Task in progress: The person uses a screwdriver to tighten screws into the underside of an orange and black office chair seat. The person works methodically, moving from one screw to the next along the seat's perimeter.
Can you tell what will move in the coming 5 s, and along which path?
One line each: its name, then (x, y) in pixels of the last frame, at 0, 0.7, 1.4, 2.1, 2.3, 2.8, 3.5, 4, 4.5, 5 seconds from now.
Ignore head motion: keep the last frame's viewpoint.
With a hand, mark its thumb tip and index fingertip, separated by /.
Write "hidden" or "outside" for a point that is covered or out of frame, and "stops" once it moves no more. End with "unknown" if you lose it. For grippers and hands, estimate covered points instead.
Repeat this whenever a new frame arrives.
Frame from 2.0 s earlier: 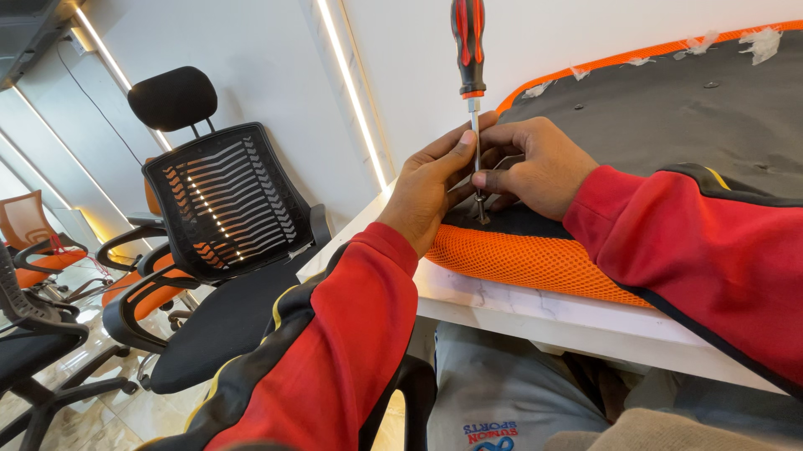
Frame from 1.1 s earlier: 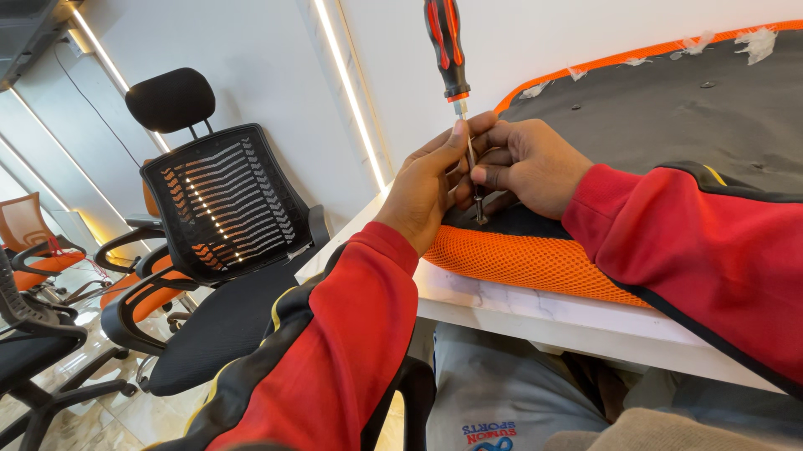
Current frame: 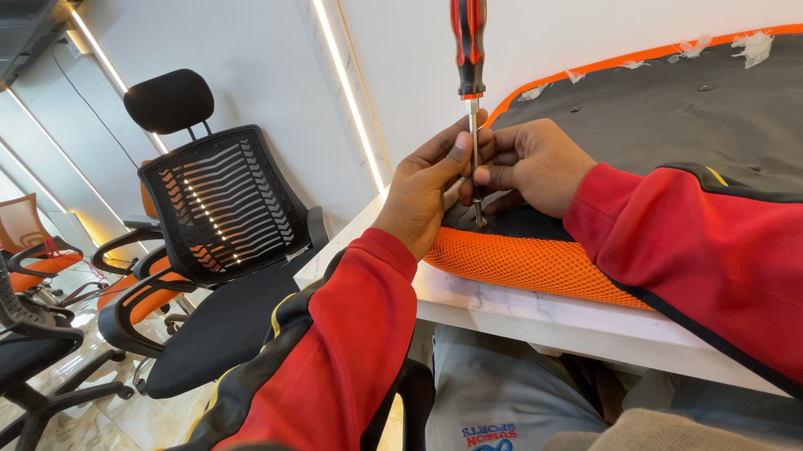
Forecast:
red and black screwdriver: (472, 90) (395, 110) (392, 121) (398, 120) (400, 119) (433, 107) (498, 98) (498, 101) (500, 104) (424, 134)
orange and black chair seat: (662, 165) (662, 165) (662, 165) (662, 165) (662, 165) (662, 165) (662, 165) (662, 165) (655, 162) (560, 183)
silver screw: (478, 213) (475, 202) (475, 200) (448, 229) (444, 241) (562, 132) (737, 133) (751, 142) (737, 140) (619, 161)
left hand: (463, 133)/(482, 120) (426, 141)/(432, 122) (422, 148)/(427, 132) (427, 154)/(433, 137) (431, 153)/(435, 137) (449, 146)/(462, 138) (517, 121)/(527, 119) (513, 128)/(525, 125) (509, 130)/(520, 131) (425, 164)/(435, 162)
right hand: (475, 168)/(462, 163) (474, 222)/(470, 194) (469, 222)/(464, 178) (469, 225)/(443, 216) (454, 236)/(442, 231) (569, 139)/(551, 143) (731, 135)/(731, 125) (741, 147)/(750, 133) (728, 154)/(745, 142) (609, 172)/(626, 164)

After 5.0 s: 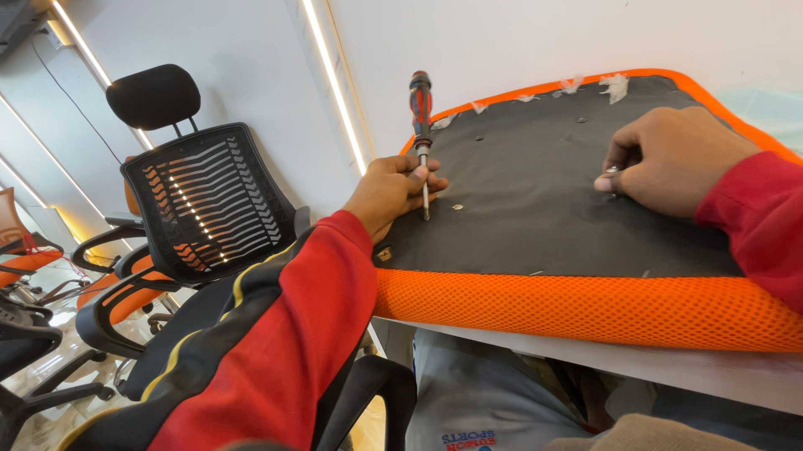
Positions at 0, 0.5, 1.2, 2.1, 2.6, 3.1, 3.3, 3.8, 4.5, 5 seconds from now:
red and black screwdriver: (423, 142) (442, 119) (506, 102) (503, 103) (499, 102) stops
orange and black chair seat: (556, 195) (521, 201) (516, 197) stops
silver screw: (612, 175) (576, 181) stops
left hand: (423, 170)/(433, 169) (457, 142)/(466, 142) (512, 141)/(523, 137) (510, 141)/(522, 135) (508, 139)/(518, 131) stops
right hand: (602, 185)/(619, 179) (554, 198)/(593, 189) (571, 202)/(581, 175) (568, 197)/(567, 170) (570, 198)/(561, 174) (569, 199)/(559, 180) (572, 197)/(573, 174) (558, 202)/(560, 177) (561, 200)/(560, 171) (555, 199)/(545, 171)

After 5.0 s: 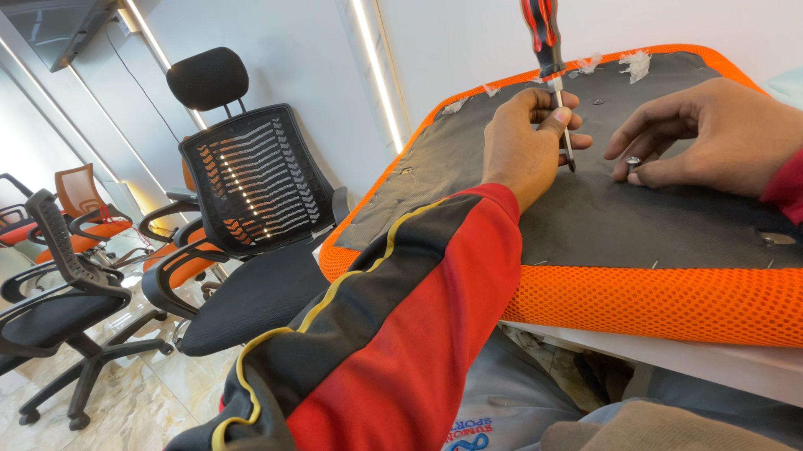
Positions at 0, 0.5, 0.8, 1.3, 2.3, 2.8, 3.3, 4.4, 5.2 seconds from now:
right hand: (613, 180)/(601, 150) (625, 185)/(634, 156) (619, 180)/(613, 157) (631, 184)/(628, 162) (622, 185)/(617, 160) (619, 183)/(622, 154) (625, 184)/(608, 156) (630, 183)/(612, 160) (628, 178)/(607, 142)

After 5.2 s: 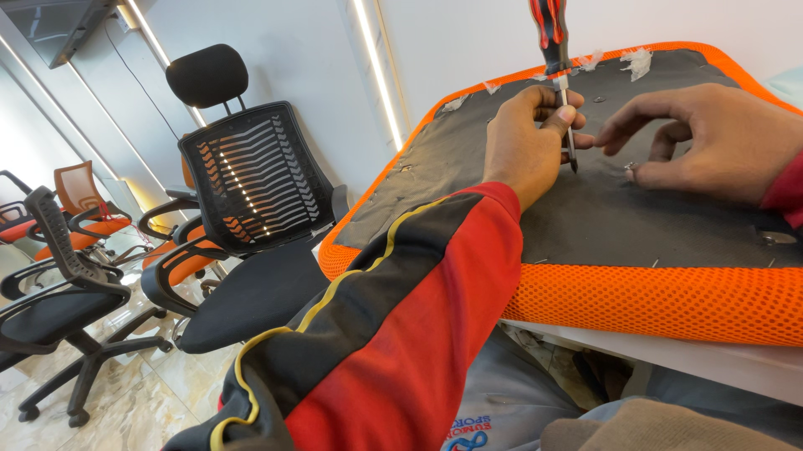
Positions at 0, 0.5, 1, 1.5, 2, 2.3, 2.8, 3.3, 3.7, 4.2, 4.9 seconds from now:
red and black screwdriver: (558, 69) (671, 74) (731, 33) (737, 22) (703, 28) (679, 28) (636, 35) (619, 40) (629, 39) stops
left hand: (568, 105)/(579, 102) (618, 123)/(624, 114) (626, 128)/(636, 121) (647, 155)/(631, 142) (649, 156)/(635, 148) (652, 172)/(639, 149) (633, 176)/(597, 66) (626, 172)/(599, 77) (623, 171)/(604, 84) (625, 176)/(603, 84) (612, 169)/(601, 83)
right hand: (628, 175)/(607, 138) (642, 95)/(634, 111) (716, 18)/(683, 65) (691, 66)/(694, 47) (671, 77)/(666, 81) (652, 86)/(647, 79) (632, 109)/(622, 98) (628, 103)/(612, 86) (634, 96)/(617, 83) (629, 105)/(622, 91) (633, 113)/(628, 94)

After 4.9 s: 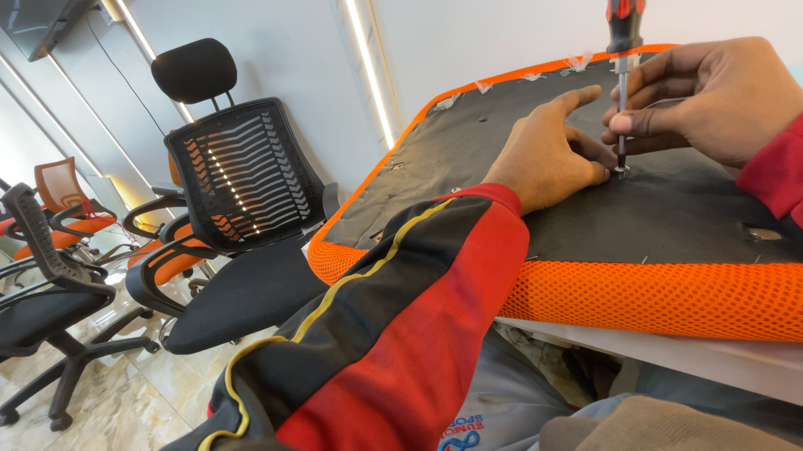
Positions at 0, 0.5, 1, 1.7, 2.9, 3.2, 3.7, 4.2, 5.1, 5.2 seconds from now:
red and black screwdriver: (625, 46) (620, 48) (629, 48) (649, 49) (651, 52) (640, 56) (633, 58) (625, 60) stops
left hand: (603, 171)/(593, 86) (604, 171)/(596, 92) (609, 175)/(601, 94) (609, 175)/(604, 90) (609, 176)/(606, 92) (627, 179)/(605, 90) (624, 177)/(600, 93) (626, 176)/(602, 94) (630, 177)/(622, 145) (628, 175)/(620, 129)
right hand: (624, 116)/(619, 97) (622, 109)/(614, 97) (623, 108)/(612, 102) (631, 104)/(622, 93) (626, 103)/(620, 96) (628, 111)/(634, 103) (622, 121)/(625, 113) (629, 111)/(620, 97) (623, 123)/(616, 117) (626, 120)/(618, 117)

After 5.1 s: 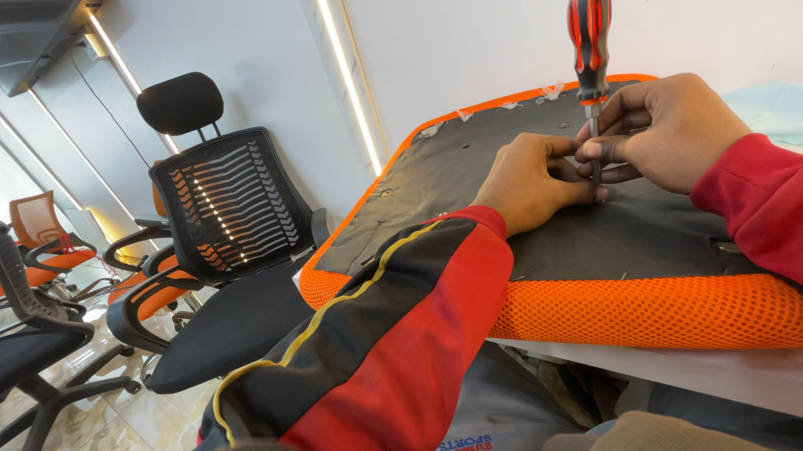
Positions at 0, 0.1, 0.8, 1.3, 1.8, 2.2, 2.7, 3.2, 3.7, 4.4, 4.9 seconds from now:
red and black screwdriver: (592, 90) (594, 88) (615, 89) (663, 76) (547, 102) (558, 108) (555, 110) (547, 110) (535, 115) (527, 121) (525, 113)
orange and black chair seat: (538, 198) (538, 198) (538, 197) (625, 193) (623, 192) (617, 193) stops
silver screw: (596, 200) (596, 200) (594, 198) (693, 179) hidden hidden hidden hidden hidden hidden hidden
silver screw: (443, 214) (443, 214) (443, 214) (489, 212) (544, 210) (541, 210) (538, 213) stops
left hand: (604, 195)/(596, 165) (602, 194)/(593, 150) (436, 208)/(388, 194) (524, 216)/(460, 197) (545, 217)/(524, 215) (543, 216)/(528, 207) (531, 215)/(529, 212) (508, 199)/(509, 196) (510, 196)/(507, 194) (514, 193)/(505, 193) (500, 190)/(507, 175)
right hand: (595, 145)/(588, 139) (598, 142)/(591, 139) (593, 159)/(598, 160) (667, 144)/(670, 142) (541, 167)/(537, 162) (540, 176)/(539, 168) (534, 180)/(541, 172) (529, 180)/(534, 171) (524, 186)/(530, 175) (518, 192)/(528, 182) (520, 174)/(514, 177)

